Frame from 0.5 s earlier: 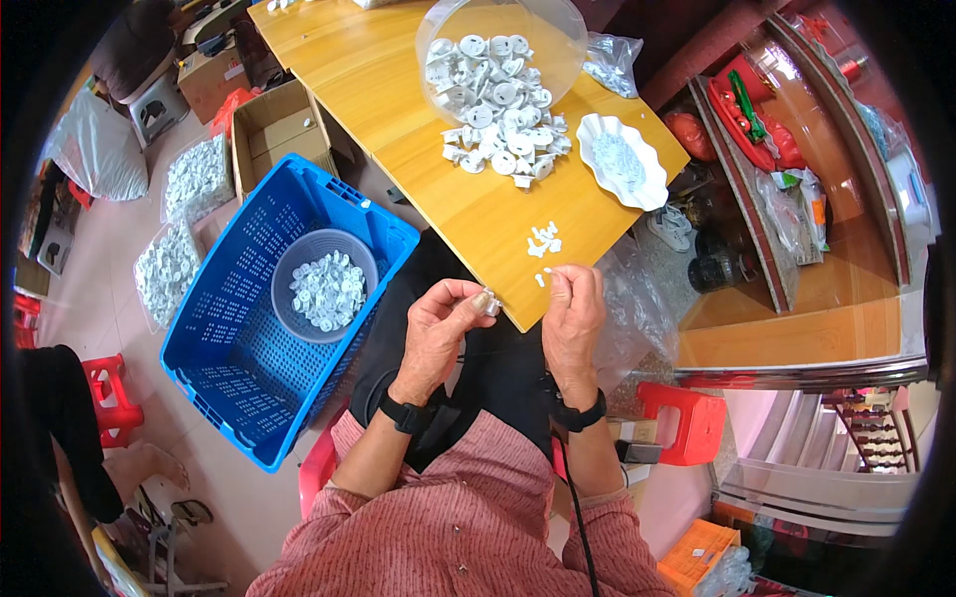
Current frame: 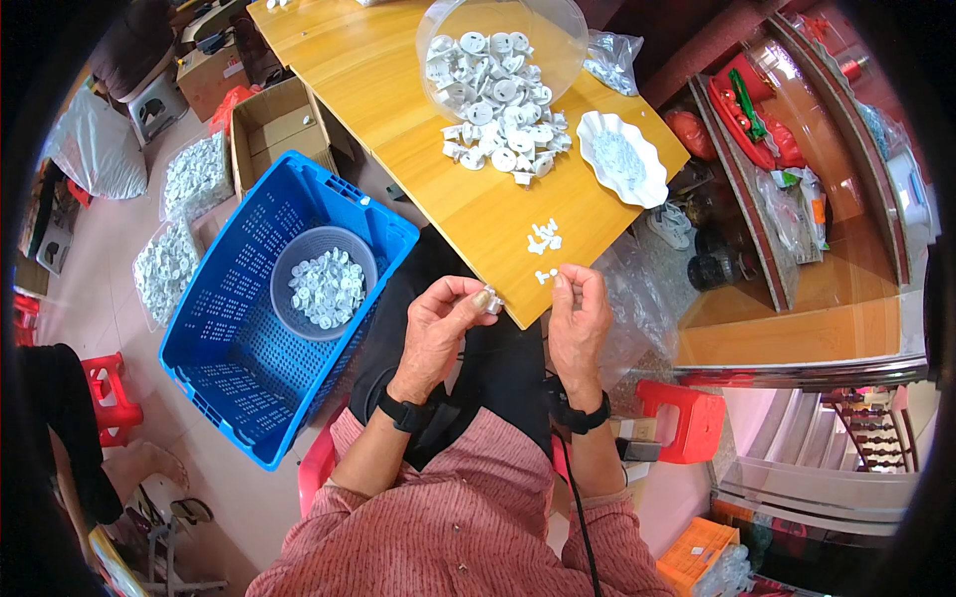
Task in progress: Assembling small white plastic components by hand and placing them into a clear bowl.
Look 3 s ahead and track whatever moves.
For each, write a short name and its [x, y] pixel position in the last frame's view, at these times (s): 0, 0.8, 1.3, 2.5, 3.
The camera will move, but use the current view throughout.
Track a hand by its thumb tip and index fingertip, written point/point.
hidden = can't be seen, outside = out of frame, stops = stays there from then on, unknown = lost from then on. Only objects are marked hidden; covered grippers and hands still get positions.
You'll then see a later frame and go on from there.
small white plastic pin: [554, 272] [531, 292] [529, 290] hidden hidden
right hand: [564, 280]/[566, 273] [536, 292]/[534, 284] [528, 295]/[528, 284] [512, 304]/[514, 294] [507, 309]/[513, 300]

